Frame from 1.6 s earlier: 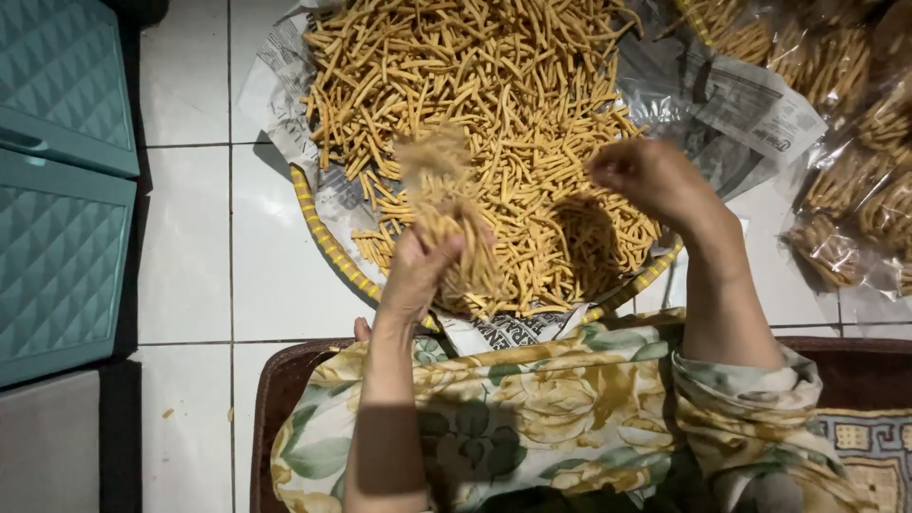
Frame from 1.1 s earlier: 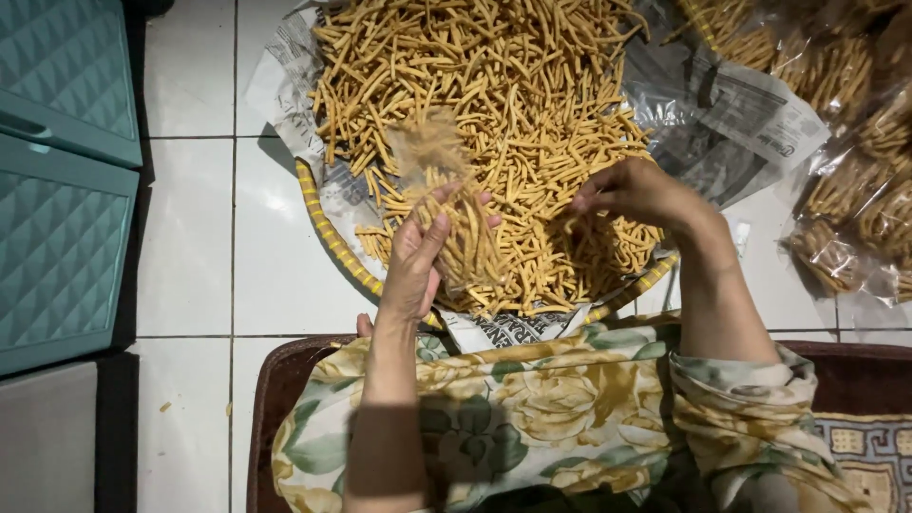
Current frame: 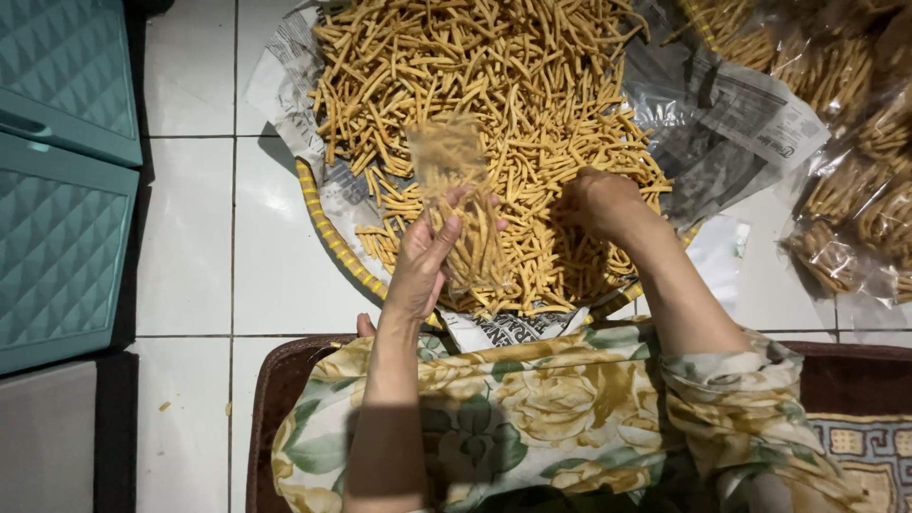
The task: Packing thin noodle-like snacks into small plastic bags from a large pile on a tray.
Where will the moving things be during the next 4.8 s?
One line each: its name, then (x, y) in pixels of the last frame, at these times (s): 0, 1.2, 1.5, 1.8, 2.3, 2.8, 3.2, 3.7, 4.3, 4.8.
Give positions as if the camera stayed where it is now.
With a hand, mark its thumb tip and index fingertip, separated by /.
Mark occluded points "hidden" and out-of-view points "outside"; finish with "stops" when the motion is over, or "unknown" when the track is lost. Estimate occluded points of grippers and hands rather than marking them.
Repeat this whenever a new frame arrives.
small clear plastic bag of snack sticks: (460, 211) (524, 254) (524, 255) (523, 262) (517, 267) (499, 232) (463, 215) (510, 239) (526, 254) (511, 276)
small pinch of yellow snack sticks: hidden (547, 213) (546, 215) (536, 234) hidden hidden hidden hidden hidden hidden
left hand: (456, 219)/(468, 188) (523, 270)/(536, 247) (524, 273)/(530, 251) (530, 276)/(533, 252) (526, 274)/(530, 249) (506, 267)/(506, 233) (486, 241)/(472, 199) (517, 288)/(519, 230) (517, 306)/(525, 251) (519, 292)/(522, 241)
right hand: (561, 232)/(566, 215) (566, 227)/(558, 226) (567, 225)/(559, 222) (554, 250)/(551, 255) (537, 238)/(530, 248) (570, 169)/(566, 155) (545, 238)/(552, 230) (618, 145)/(611, 113) (576, 204)/(560, 208) (543, 241)/(528, 247)

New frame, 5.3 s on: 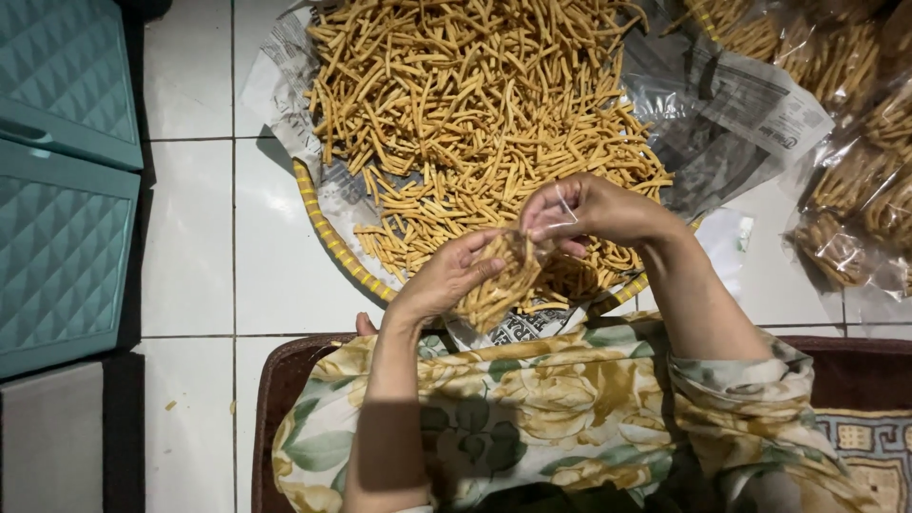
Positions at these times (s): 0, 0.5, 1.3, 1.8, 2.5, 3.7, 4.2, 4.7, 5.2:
small clear plastic bag of snack sticks: (504, 274) (501, 274) (496, 255) (500, 248) (462, 216) (415, 180) (436, 202) (565, 366) (602, 444)
yellow snack stick: hidden hidden hidden hidden hidden hidden (552, 225) (652, 260) (698, 383)
left hand: (505, 271)/(513, 234) (502, 260)/(513, 229) (513, 271)/(505, 229) (519, 278)/(512, 239) (486, 261)/(472, 226) (445, 221)/(436, 201) (448, 235)/(444, 208) (590, 439)/(559, 362) (571, 476)/(566, 412)
right hand: (536, 242)/(522, 237) (540, 237)/(524, 231) (519, 246)/(506, 235) (524, 239)/(518, 245) (577, 187)/(575, 182) (533, 211)/(533, 198) (559, 209)/(542, 162) (684, 256)/(703, 191) (699, 408)/(687, 364)

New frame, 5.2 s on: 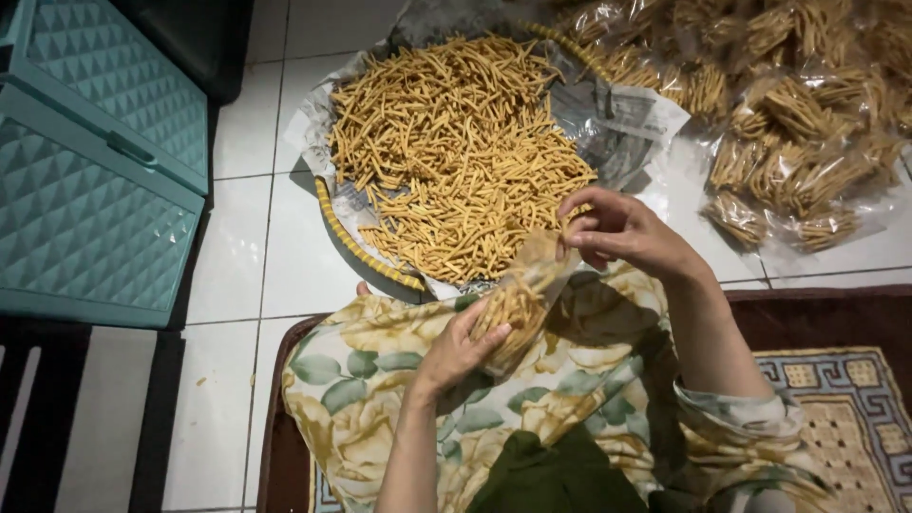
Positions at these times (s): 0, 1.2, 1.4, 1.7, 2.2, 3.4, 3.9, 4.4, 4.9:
small clear plastic bag of snack sticks: (524, 296) (487, 285) (481, 286) (477, 261) (390, 160) (367, 150) stops
left hand: (509, 332)/(507, 298) (508, 328)/(499, 284) (506, 318)/(494, 274) (500, 303)/(492, 279) (422, 191)/(405, 185) (398, 169)/(387, 155) stops
right hand: (573, 242)/(559, 212) (515, 251)/(518, 287) (489, 262)/(489, 283) (502, 245)/(492, 248) (533, 131)/(531, 107) (486, 170)/(483, 162) (481, 188)/(483, 185) (502, 178)/(505, 173) (482, 192)/(485, 185)

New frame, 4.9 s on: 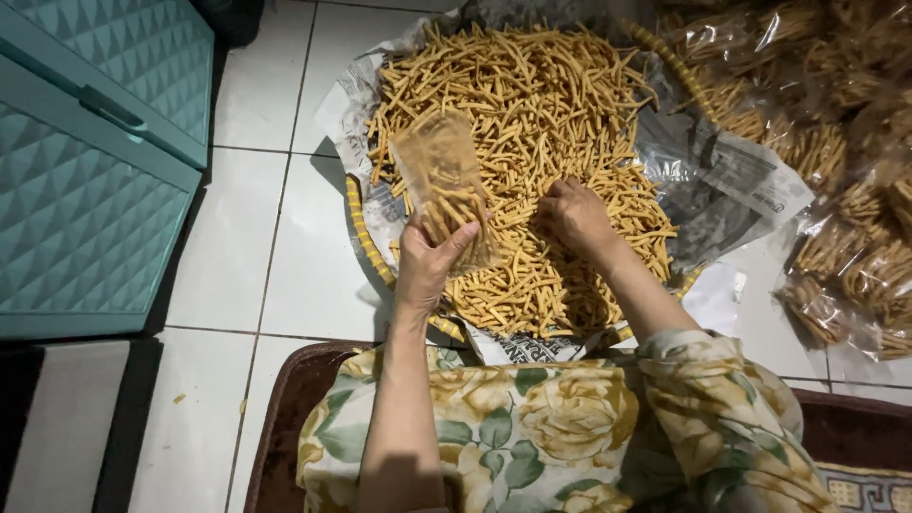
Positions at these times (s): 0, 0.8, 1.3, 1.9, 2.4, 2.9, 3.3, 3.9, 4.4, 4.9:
small clear plastic bag of snack sticks: (445, 192) (554, 247) (561, 265) (559, 274) (552, 275) (546, 270) (544, 264) (538, 263) (538, 258) (499, 212)
yellow snack stick: hidden (624, 193) (588, 239) hidden hidden hidden hidden hidden hidden hidden
left hand: (482, 231)/(467, 203) (560, 309)/(542, 251) (553, 317)/(545, 263) (559, 324)/(552, 269) (551, 312)/(547, 258) (553, 311)/(550, 260) (549, 298)/(545, 253) (541, 272)/(541, 263) (542, 264)/(538, 251) (521, 270)/(503, 240)
right hand: (539, 225)/(544, 217) (655, 171)/(656, 159) (600, 249)/(594, 251) (572, 258)/(566, 263) (570, 269)/(561, 268) (562, 269)/(558, 260) (564, 240)/(565, 256) (564, 259)/(568, 263) (568, 239)/(562, 244) (603, 227)/(593, 220)

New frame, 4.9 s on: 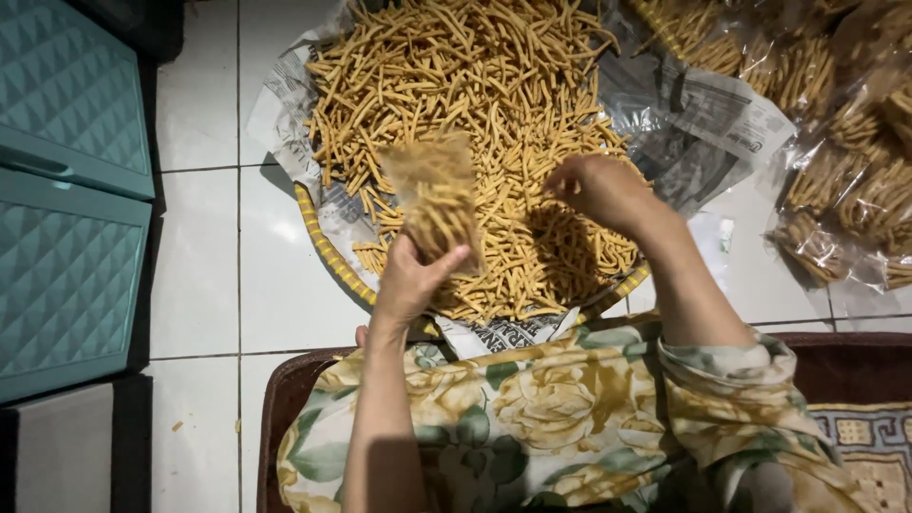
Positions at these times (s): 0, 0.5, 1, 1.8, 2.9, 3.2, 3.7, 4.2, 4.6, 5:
small clear plastic bag of snack sticks: (437, 202) (400, 189) (411, 187) (489, 218) (493, 255) (492, 259) (485, 249) (488, 237) (487, 238) (448, 209)
long yellow snack stick: hidden hidden hidden (573, 126) (515, 234) hidden hidden hidden hidden hidden
left hand: (467, 261)/(450, 230) (439, 238)/(428, 216) (450, 241)/(434, 217) (497, 292)/(484, 242) (487, 261)/(500, 233) (484, 265)/(498, 240) (486, 263)/(491, 241) (502, 272)/(486, 229) (509, 285)/(490, 235) (479, 255)/(460, 229)
right hand: (558, 198)/(547, 191) (534, 220)/(533, 214) (512, 214)/(511, 202) (611, 106)/(625, 86) (533, 204)/(526, 203) (535, 221)/(530, 217) (514, 226)/(509, 229) (513, 224)/(494, 215) (508, 219)/(495, 218) (577, 125)/(577, 108)

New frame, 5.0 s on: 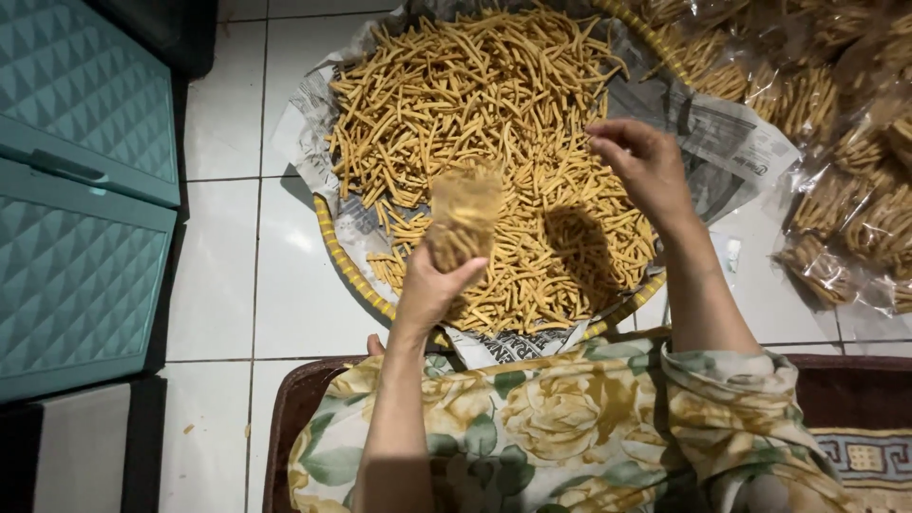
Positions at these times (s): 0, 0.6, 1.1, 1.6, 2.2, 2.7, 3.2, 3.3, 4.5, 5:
small clear plastic bag of snack sticks: (462, 221) (425, 213) (421, 208) (429, 211) (416, 207) (413, 204) (482, 229) (499, 236) (514, 245) (507, 245)
yellow snack stick: hidden hidden hidden hidden hidden (518, 226) (594, 150) (603, 147) (543, 212) hidden
left hand: (490, 266)/(472, 241) (469, 249)/(449, 230) (456, 241)/(437, 224) (453, 242)/(444, 223) (444, 236)/(429, 219) (443, 232)/(424, 213) (501, 273)/(484, 240) (513, 289)/(496, 248) (515, 294)/(502, 243) (502, 279)/(492, 228)
right hand: (587, 145)/(587, 129) (556, 217)/(551, 206) (583, 193)/(577, 176) (552, 205)/(547, 197) (533, 241)/(529, 226) (514, 227)/(511, 224) (601, 139)/(595, 126) (607, 136)/(603, 122) (562, 207)/(561, 199) (523, 229)/(523, 219)

